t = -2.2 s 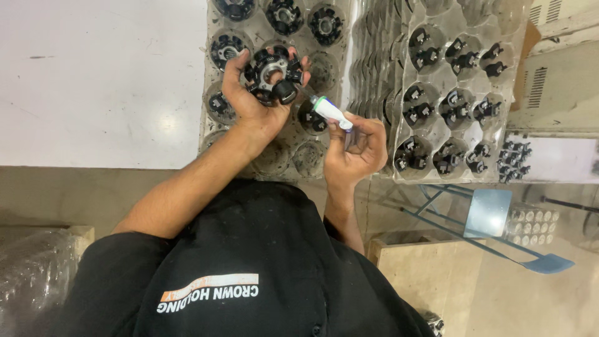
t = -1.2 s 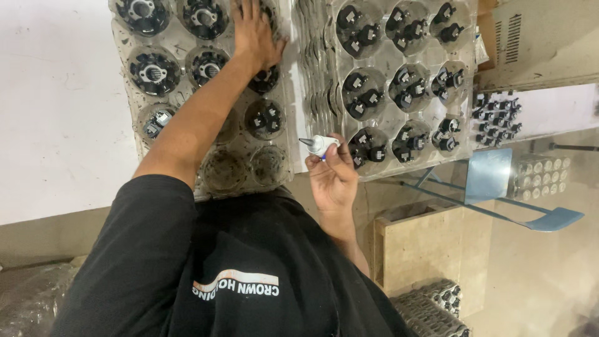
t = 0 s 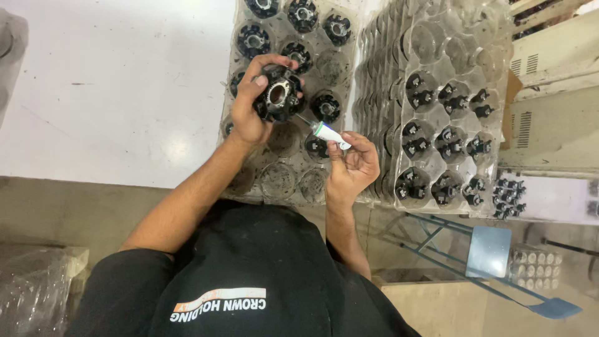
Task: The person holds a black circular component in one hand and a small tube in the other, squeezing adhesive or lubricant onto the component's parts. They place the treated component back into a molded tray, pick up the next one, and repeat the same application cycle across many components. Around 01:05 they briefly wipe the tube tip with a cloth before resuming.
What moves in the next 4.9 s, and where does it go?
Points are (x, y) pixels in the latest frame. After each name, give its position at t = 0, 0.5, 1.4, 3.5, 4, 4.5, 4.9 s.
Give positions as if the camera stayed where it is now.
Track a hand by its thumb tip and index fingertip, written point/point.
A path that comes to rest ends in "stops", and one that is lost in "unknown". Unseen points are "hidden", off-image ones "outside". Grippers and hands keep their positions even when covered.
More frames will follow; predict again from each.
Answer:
small white adhesive tube: (328, 135) (312, 138) (314, 135) (357, 174) (367, 175) (363, 156) (327, 131)
black circular stator: (278, 93) (274, 95) (271, 91) (333, 70) stops
black circular stator: (263, 5) (263, 5) hidden hidden hidden hidden (249, 54)
left hand: (262, 80)/(283, 61) (268, 89)/(289, 73) (250, 76)/(272, 61) (331, 55)/(338, 48) unknown
right hand: (332, 143)/(349, 138) (316, 144)/(329, 150) (320, 143)/(333, 146) (358, 183)/(375, 182) (371, 181)/(383, 180) (367, 165)/(378, 161) (330, 138)/(347, 136)

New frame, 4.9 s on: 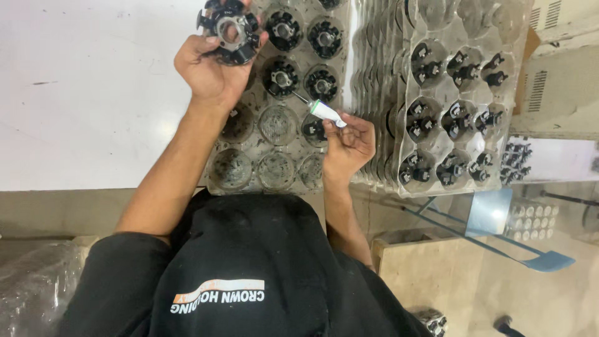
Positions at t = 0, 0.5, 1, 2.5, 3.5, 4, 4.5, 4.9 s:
small white adhesive tube: (325, 112) (303, 102) (297, 101) (305, 107) (332, 150) (334, 154) (338, 156) (338, 132)
black circular stator: (229, 33) (250, 55) (259, 59) (260, 77) hidden hidden hidden hidden
black circular stator: outside outside outside outside outside outside (286, 34) (284, 69)
left hand: (207, 35)/(231, 4) (221, 32)/(252, 17) (235, 38)/(262, 23) (233, 58)/(261, 54) unknown
right hand: (328, 121)/(346, 118) (304, 111)/(321, 112) (305, 109)/(314, 113) (311, 114)/(322, 122) (334, 158)/(350, 156) (334, 162)/(350, 159) (339, 161)/(355, 157) (338, 141)/(354, 135)

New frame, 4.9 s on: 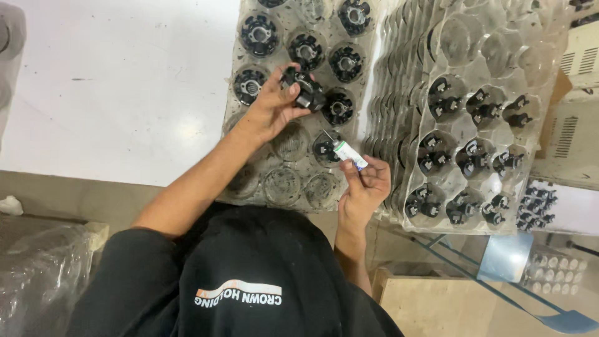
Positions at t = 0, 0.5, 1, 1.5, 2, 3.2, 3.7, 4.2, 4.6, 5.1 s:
small white adhesive tube: (349, 154) (327, 147) (320, 148) (319, 147) (325, 144) (344, 163) (344, 180) (361, 178) (357, 160) (342, 166)
black circular stator: (302, 89) (286, 100) (289, 107) (290, 105) (284, 106) (300, 41) hidden hidden hidden (316, 19)
black circular stator: (355, 16) (355, 16) (355, 16) hidden hidden hidden hidden (369, 38) (330, 79) (320, 118)
left hand: (297, 82)/(303, 68) (274, 81)/(292, 69) (282, 92)/(301, 81) (279, 86)/(300, 75) (259, 86)/(288, 83) (290, 2)/(307, 15) unknown
right hand: (348, 164)/(364, 160) (327, 156)/(345, 159) (328, 155)/(335, 161) (330, 156)/(334, 162) (328, 149)/(342, 157) (345, 173)/(362, 174) (343, 185)/(359, 188) (361, 185)/(376, 184) (355, 167)/(375, 169) (342, 171)/(358, 184)

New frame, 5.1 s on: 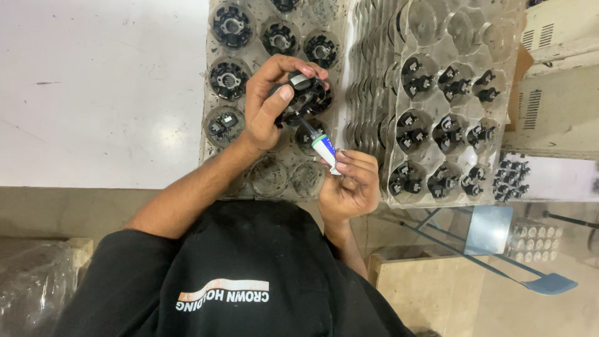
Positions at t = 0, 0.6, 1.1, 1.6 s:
black circular stator: (298, 97) (294, 104) (287, 102) (292, 112)
left hand: (288, 90)/(306, 74) (285, 90)/(303, 80) (264, 81)/(292, 70) (269, 90)/(297, 88)

